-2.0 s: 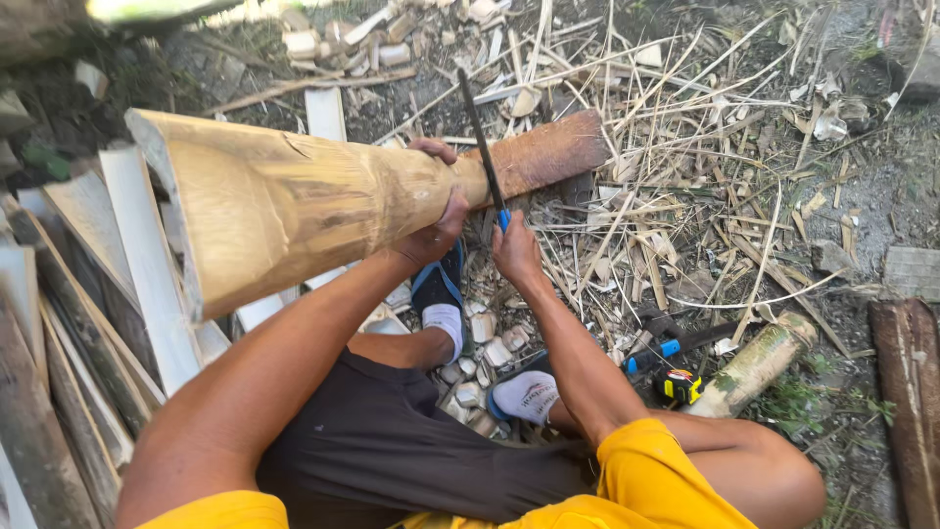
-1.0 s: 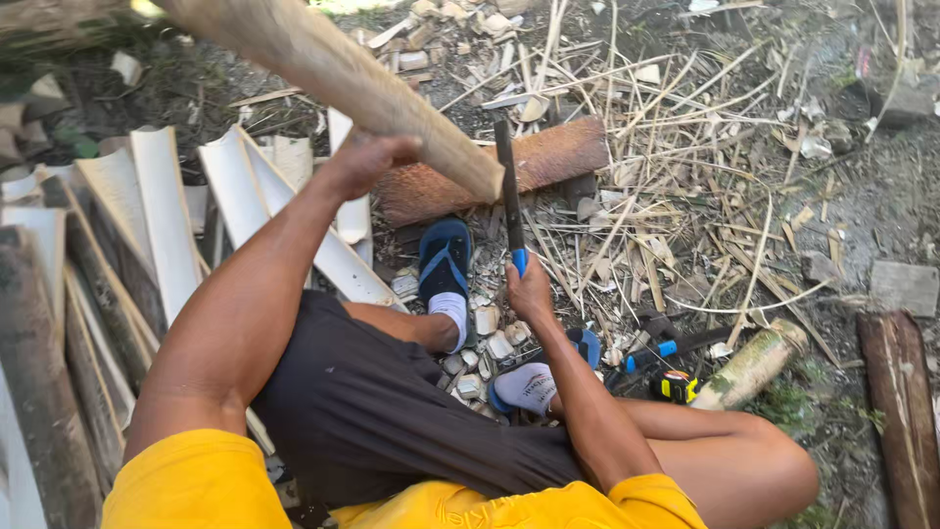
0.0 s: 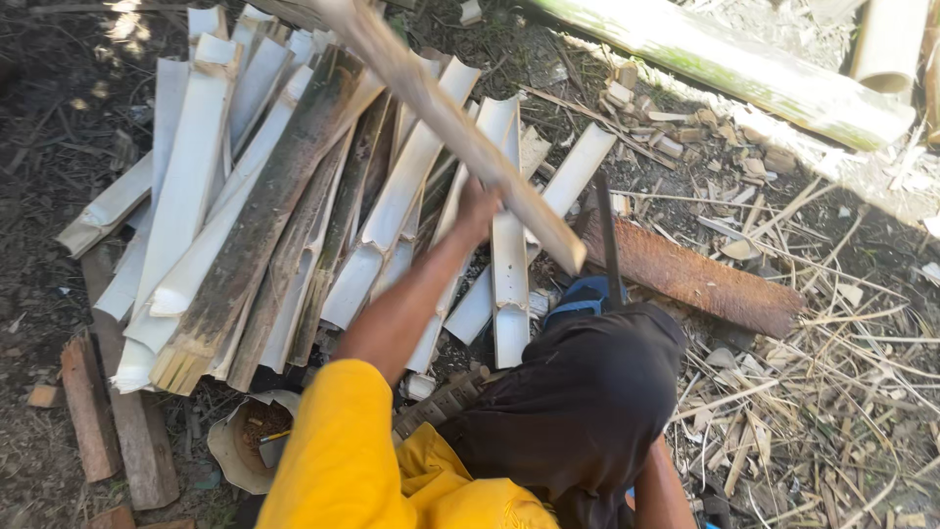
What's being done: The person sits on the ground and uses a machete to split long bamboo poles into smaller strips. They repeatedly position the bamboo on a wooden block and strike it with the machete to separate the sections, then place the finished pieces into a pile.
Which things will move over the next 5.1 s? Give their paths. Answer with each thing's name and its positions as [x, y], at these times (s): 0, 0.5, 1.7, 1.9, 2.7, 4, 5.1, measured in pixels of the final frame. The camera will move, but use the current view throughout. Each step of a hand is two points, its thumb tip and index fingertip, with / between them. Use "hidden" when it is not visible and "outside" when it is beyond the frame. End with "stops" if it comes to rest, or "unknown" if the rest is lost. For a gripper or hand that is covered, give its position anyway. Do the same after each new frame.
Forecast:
machete with blue handle: [608, 242] [605, 252] [701, 365] [735, 393] [847, 301] [779, 299] [772, 281]
split bamboo half: [455, 213] [455, 213] [637, 140] [741, 161] hidden outside outside
left hand: [507, 183]/[494, 161] [499, 235]/[491, 226] [609, 162]/[611, 115] [695, 156]/[684, 94] unknown
right hand: [606, 374]/[615, 367] [605, 397]/[615, 391] [653, 406]/[653, 412] [669, 418]/[670, 423] [764, 395]/[783, 382] [740, 353]/[758, 354] [730, 343]/[737, 342]

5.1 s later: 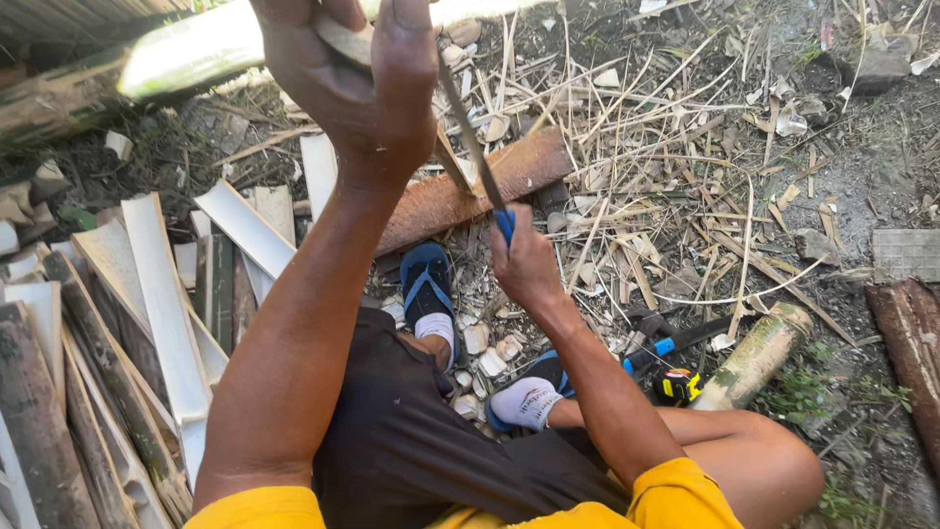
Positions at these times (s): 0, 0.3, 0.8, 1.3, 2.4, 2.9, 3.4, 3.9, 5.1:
machete with blue handle: [476, 150] [469, 179] [487, 199] [451, 99] [418, 101] [449, 101] [453, 104] [500, 196] [504, 150]
split bamboo half: [441, 140] [439, 143] [445, 144] [424, 120] [426, 123] [425, 105] [424, 99] [405, 92] [460, 154]
left hand: [404, 5]/[362, 22] [412, 7]/[366, 26] [410, 30]/[365, 45] [407, 126]/[380, 108] [393, 120]/[362, 102] [381, 117]/[349, 91] [378, 110]/[340, 84] [346, 66]/[308, 16] [415, 115]/[464, 98]
right hand: [497, 225]/[505, 217] [485, 226]/[498, 218] [509, 262]/[521, 255] [481, 222]/[500, 192] [471, 220]/[487, 194] [482, 219]/[496, 197] [483, 215]/[500, 195] [516, 261]/[527, 256] [536, 272]/[526, 273]

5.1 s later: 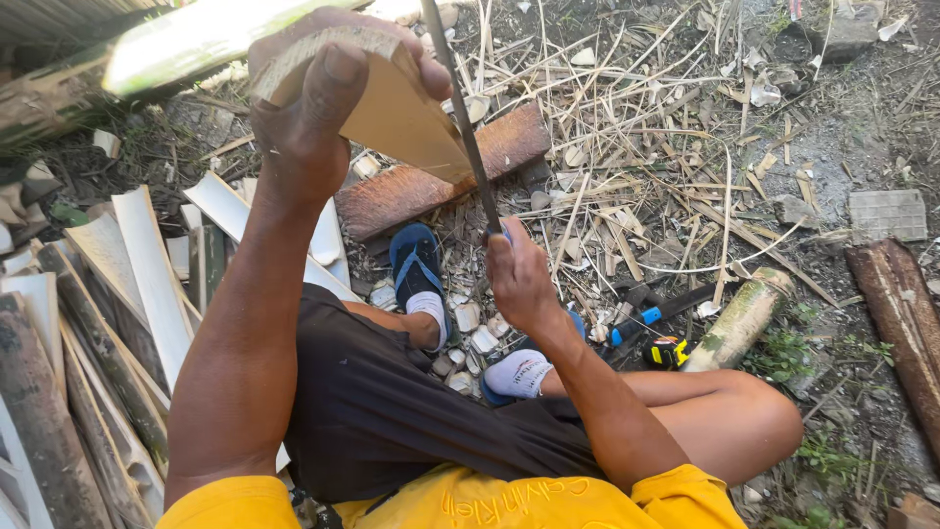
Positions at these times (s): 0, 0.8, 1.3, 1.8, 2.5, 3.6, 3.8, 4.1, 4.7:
machete with blue handle: [463, 121] [473, 179] [488, 164] [481, 168] [475, 169] [472, 184] [472, 168] [481, 180] [496, 191]
split bamboo half: [394, 110] [352, 92] [348, 94] [335, 87] [388, 61] [355, 81] [359, 82] [360, 80] [298, 87]
left hand: [339, 68]/[398, 58] [247, 33]/[322, 23] [243, 25]/[318, 22] [210, 21]/[289, 7] [410, 66]/outside [332, 63]/[139, 23] [328, 58]/[142, 12] [342, 61]/[243, 15] [395, 118]/[356, 67]
right hand: [497, 237]/[492, 242] [493, 229]/[495, 233] [505, 230]/[509, 242] [489, 211]/[492, 220] [494, 239]/[492, 257] [482, 225]/[485, 233] [490, 225]/[493, 244] [497, 238]/[495, 253] [510, 256]/[518, 252]

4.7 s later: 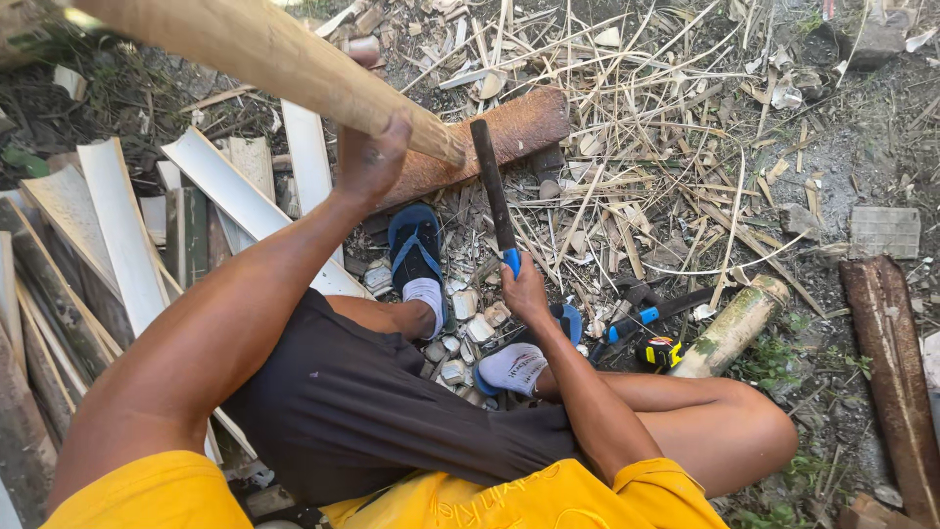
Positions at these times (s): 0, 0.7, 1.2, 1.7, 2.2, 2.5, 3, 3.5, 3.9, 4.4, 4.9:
machete with blue handle: [495, 194] [453, 112] [446, 103] [513, 78] [478, 71] [446, 117] [453, 128] [483, 214] [491, 208] [494, 230] [397, 115]
split bamboo half: [301, 71] [266, 108] [273, 98] [266, 105] [289, 89] [276, 83] [278, 59] [385, 46] [450, 39] [406, 64] [328, 75]
left hand: [401, 112]/[365, 55] [418, 139]/[393, 90] [427, 136]/[389, 84] [425, 135]/[392, 85] [424, 133]/[391, 84] [422, 130]/[389, 80] [411, 127]/[381, 75] [282, 6]/outside [442, 81]/[426, 69] [404, 33]/[396, 18] [246, 0]/outside
right hand: [504, 261]/[512, 258] [477, 190]/[492, 181] [471, 177]/[483, 168] [480, 163]/[496, 151] [474, 163]/[489, 151] [467, 192]/[480, 184] [472, 204]/[485, 198] [492, 282]/[502, 278] [492, 276]/[503, 278] [497, 287]/[510, 285] [428, 220]/[428, 215]

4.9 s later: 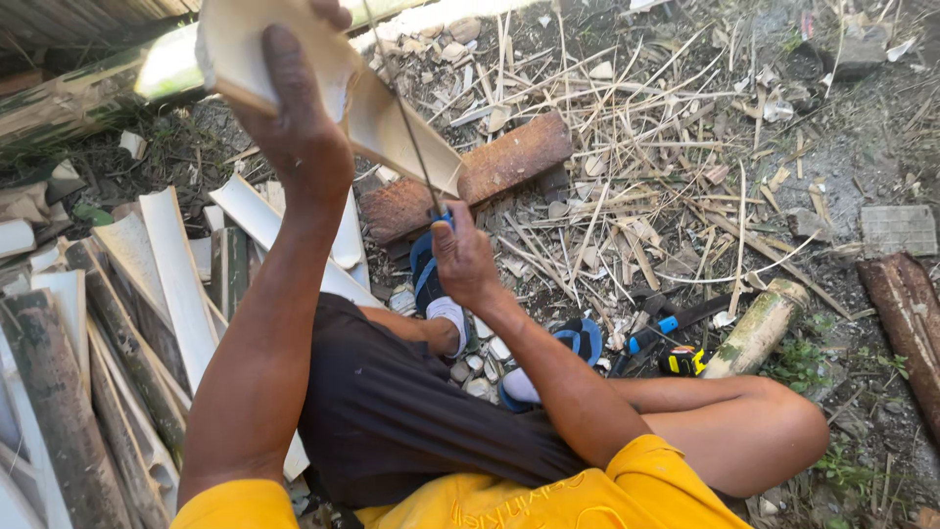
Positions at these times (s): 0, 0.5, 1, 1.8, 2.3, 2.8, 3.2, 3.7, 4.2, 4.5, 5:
machete with blue handle: [411, 135] [433, 173] [449, 170] [482, 177] [475, 170] [475, 171] [495, 209] [436, 164] [426, 163] [456, 195] [479, 223]
split bamboo half: [352, 100] [317, 97] [305, 92] [340, 90] [364, 101] [365, 102] [367, 107] [331, 103] [326, 107] stops
left hand: [290, 46]/[261, 9] [245, 48]/[265, 24] [225, 48]/[246, 29] [260, 21]/[315, 12] [302, 28]/[359, 27] [290, 35]/[339, 18] [352, 81]/[290, 36] [359, 91]/[303, 48] [353, 89]/[301, 48] [338, 95]/[292, 60] [320, 98]/[261, 61]
right hand: [442, 225]/[442, 222] [433, 215]/[440, 222] [449, 212]/[457, 223] [499, 240]/[500, 263] [500, 241]/[502, 261] [495, 251]/[496, 264] [498, 269]/[510, 259] [461, 251]/[474, 229] [458, 248]/[468, 223] [464, 248]/[478, 223] [480, 260]/[492, 245]

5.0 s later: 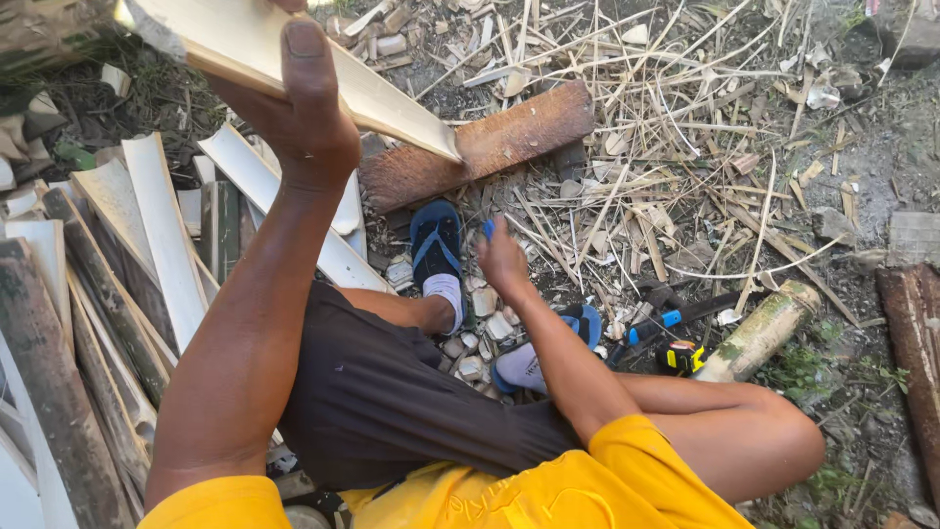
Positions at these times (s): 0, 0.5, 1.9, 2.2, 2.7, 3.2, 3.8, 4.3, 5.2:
machete with blue handle: [479, 198] [471, 173] [468, 146] [472, 164] [505, 187] [504, 121] [467, 92] [464, 89] [499, 53]
split bamboo half: [308, 71] [384, 67] [390, 65] [380, 47] [329, 52] [272, 106] [273, 110] [283, 110] [276, 96]
left hand: [308, 58]/[238, 8] [392, 50]/outside [392, 10]/outside [431, 82]/[366, 3] [396, 94]/[377, 30] [419, 138]/[386, 89] [431, 129]/[411, 86] [438, 125]/[409, 82] [436, 129]/[404, 81]
right hand: [478, 238]/[492, 222] [477, 249]/[486, 243] [475, 229]/[486, 218] [487, 249]/[495, 241] [497, 256]/[505, 252] [517, 211]/[524, 200] [494, 169]/[506, 160] [489, 172]/[503, 166] [499, 145]/[511, 136]

